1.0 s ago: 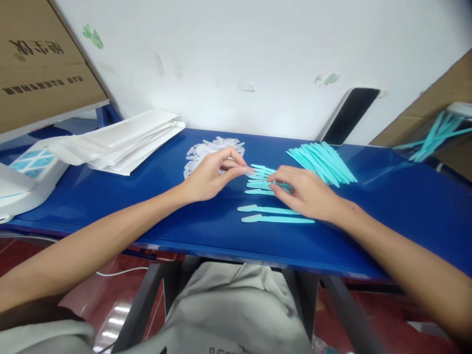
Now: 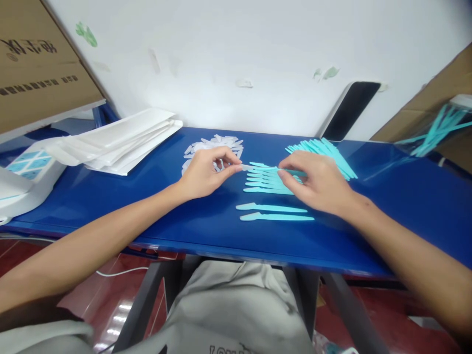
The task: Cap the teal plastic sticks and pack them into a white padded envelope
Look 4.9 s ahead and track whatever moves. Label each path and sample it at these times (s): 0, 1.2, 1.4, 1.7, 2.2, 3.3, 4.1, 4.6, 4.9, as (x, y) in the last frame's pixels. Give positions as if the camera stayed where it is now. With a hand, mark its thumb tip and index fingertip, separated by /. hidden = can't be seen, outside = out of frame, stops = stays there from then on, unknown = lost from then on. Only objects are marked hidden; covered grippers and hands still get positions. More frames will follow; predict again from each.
teal plastic stick: (274, 170) (267, 190) (265, 197) (266, 198) (270, 200) stops
teal plastic stick: (267, 190) (267, 190) (267, 190) (267, 190) (263, 189) (272, 176) stops
translucent white cap: (247, 167) (248, 190) (244, 197) (246, 199) stops
left hand: (249, 170)/(240, 169) (235, 168)/(221, 180) (219, 155)/(207, 168) (224, 171)/(225, 167) (226, 174)/(225, 168) (232, 179)/(236, 179) (239, 180)/(236, 177) (243, 181)/(238, 180) (243, 182)/(237, 182)
right hand: (281, 173)/(279, 177) (264, 191)/(260, 195) (262, 197)/(257, 202) (263, 198)/(256, 201) (272, 191)/(271, 191) (278, 173)/(278, 176) (272, 181)/(264, 181) (274, 179)/(266, 180) (274, 178)/(267, 179)

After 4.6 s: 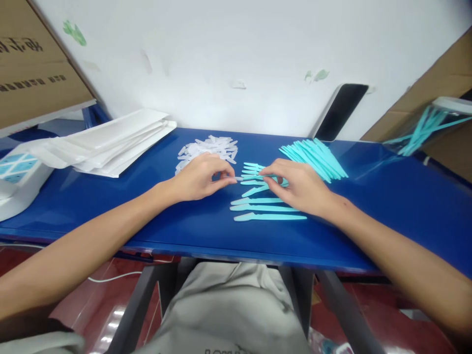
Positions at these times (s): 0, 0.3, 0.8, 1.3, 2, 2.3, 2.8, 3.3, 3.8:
teal plastic stick: (262, 179) (262, 177) (264, 179) (262, 188) (261, 201) (261, 201) (261, 201) hidden hidden
translucent white cap: (238, 179) (238, 179) (238, 180) (244, 188) (234, 199) (234, 199) (234, 199) hidden hidden
left hand: (237, 181)/(232, 180) (237, 182)/(231, 182) (237, 184)/(232, 186) (244, 192)/(236, 193) (224, 168)/(220, 170) (217, 173)/(217, 172) (214, 171)/(218, 168) stops
right hand: (267, 179)/(260, 180) (267, 178)/(261, 179) (267, 178)/(261, 180) (262, 186)/(253, 187) (265, 188)/(274, 193) (264, 184)/(270, 187) (256, 198)/(259, 197) (257, 201)/(276, 202) (262, 220)/(252, 199)

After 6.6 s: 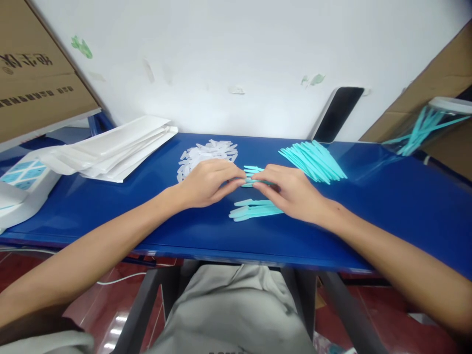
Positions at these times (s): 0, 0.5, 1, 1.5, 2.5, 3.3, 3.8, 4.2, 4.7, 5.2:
teal plastic stick: (263, 182) (261, 198) (260, 198) (264, 199) (264, 199) (264, 199) (264, 199) (264, 199) (264, 199) hidden
teal plastic stick: (253, 185) (253, 185) (253, 185) (262, 185) (269, 166) (264, 178) (262, 177) (263, 180) (264, 188) (261, 202)
translucent white cap: (248, 180) (242, 196) (244, 197) (244, 197) (244, 197) (244, 197) (244, 197) (244, 197) (244, 197) hidden
translucent white cap: hidden hidden hidden hidden (205, 187) (222, 165) (239, 176) (241, 180) (244, 190) (239, 203)
left hand: (243, 184)/(245, 182) (207, 157)/(202, 166) (205, 176)/(203, 180) (204, 187)/(201, 187) (203, 191)/(200, 190) (225, 171)/(220, 171) (235, 178)/(233, 176) (239, 184)/(230, 189) (231, 180)/(229, 181) (225, 176)/(222, 176)
right hand: (258, 186)/(252, 187) (258, 201)/(255, 202) (256, 203)/(254, 207) (265, 187)/(262, 186) (271, 168)/(272, 171) (264, 182)/(260, 178) (263, 182)/(260, 183) (262, 184)/(258, 184) (261, 190)/(259, 192) (255, 205)/(254, 206)

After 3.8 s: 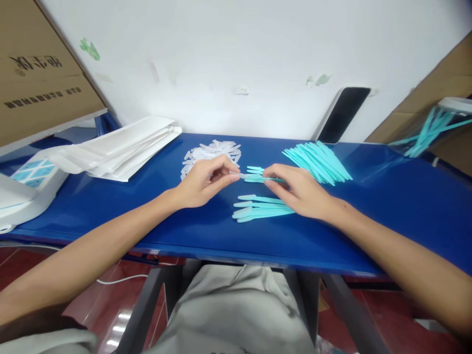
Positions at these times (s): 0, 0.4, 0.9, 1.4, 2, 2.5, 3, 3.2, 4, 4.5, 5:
teal plastic stick: (265, 177) (266, 180) (267, 188) (264, 202) (265, 201) hidden hidden hidden hidden hidden hidden
teal plastic stick: (256, 181) (256, 181) (256, 181) (256, 181) (265, 182) (264, 187) (263, 179) (264, 182) (266, 185) (266, 199) (265, 198)
translucent white cap: (242, 176) (244, 180) (246, 190) (242, 204) (243, 204) hidden hidden hidden hidden hidden hidden
translucent white cap: hidden hidden hidden hidden (222, 182) (229, 186) (235, 181) (238, 177) (245, 185) (246, 197) (246, 198)
left hand: (238, 178)/(236, 176) (242, 185)/(233, 190) (234, 180)/(232, 181) (227, 176)/(225, 176) (224, 186)/(221, 183) (230, 185)/(227, 187) (234, 180)/(234, 182) (236, 181)/(235, 180) (239, 180)/(244, 177) (222, 180)/(217, 177) (221, 180)/(217, 181)
right hand: (267, 182)/(263, 183) (266, 184)/(261, 184) (264, 190)/(262, 193) (258, 206)/(257, 207) (269, 185)/(267, 185) (268, 187)/(271, 190) (269, 181)/(266, 183) (268, 182)/(266, 185) (264, 186)/(259, 189) (261, 201)/(259, 205) (271, 182)/(267, 184)

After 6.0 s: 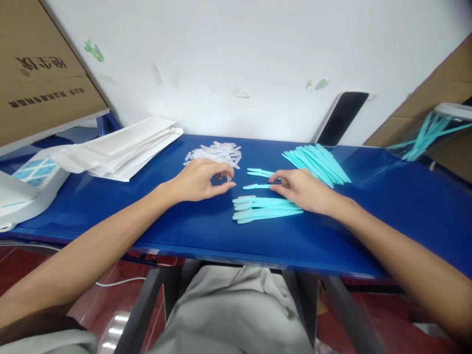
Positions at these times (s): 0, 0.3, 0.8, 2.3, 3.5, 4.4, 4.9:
teal plastic stick: (265, 186) (265, 186) (265, 177) (262, 199) hidden hidden hidden
translucent white cap: (229, 179) (227, 167) (234, 170) (245, 198) hidden hidden hidden
translucent white cap: hidden hidden hidden hidden (205, 184) (222, 181) (233, 187)
left hand: (233, 183)/(231, 179) (229, 176)/(233, 168) (235, 176)/(227, 172) (219, 162)/(215, 170) (208, 190)/(204, 186) (225, 184)/(221, 185) (230, 187)/(231, 191)
right hand: (271, 186)/(270, 187) (272, 186)/(275, 188) (271, 178)/(271, 180) (263, 201)/(256, 201) (263, 215)/(253, 203) (274, 182)/(266, 180) (276, 181)/(271, 181)

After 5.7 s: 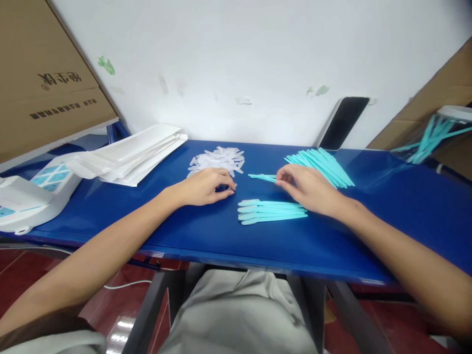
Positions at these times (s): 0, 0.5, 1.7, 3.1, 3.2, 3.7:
teal plastic stick: (271, 178) (268, 183) (267, 184) (266, 203) (266, 203) (270, 203)
translucent white cap: (232, 189) (234, 188) (247, 185) (250, 202) stops
left hand: (232, 192)/(235, 193) (229, 189)/(235, 188) (243, 192)/(244, 188) (222, 175)/(223, 173) (224, 177)/(224, 173) (221, 181)/(223, 180)
right hand: (278, 182)/(278, 184) (275, 185)/(273, 187) (273, 187)/(262, 185) (266, 201)/(263, 206) (265, 202)/(262, 204) (281, 181)/(269, 175)

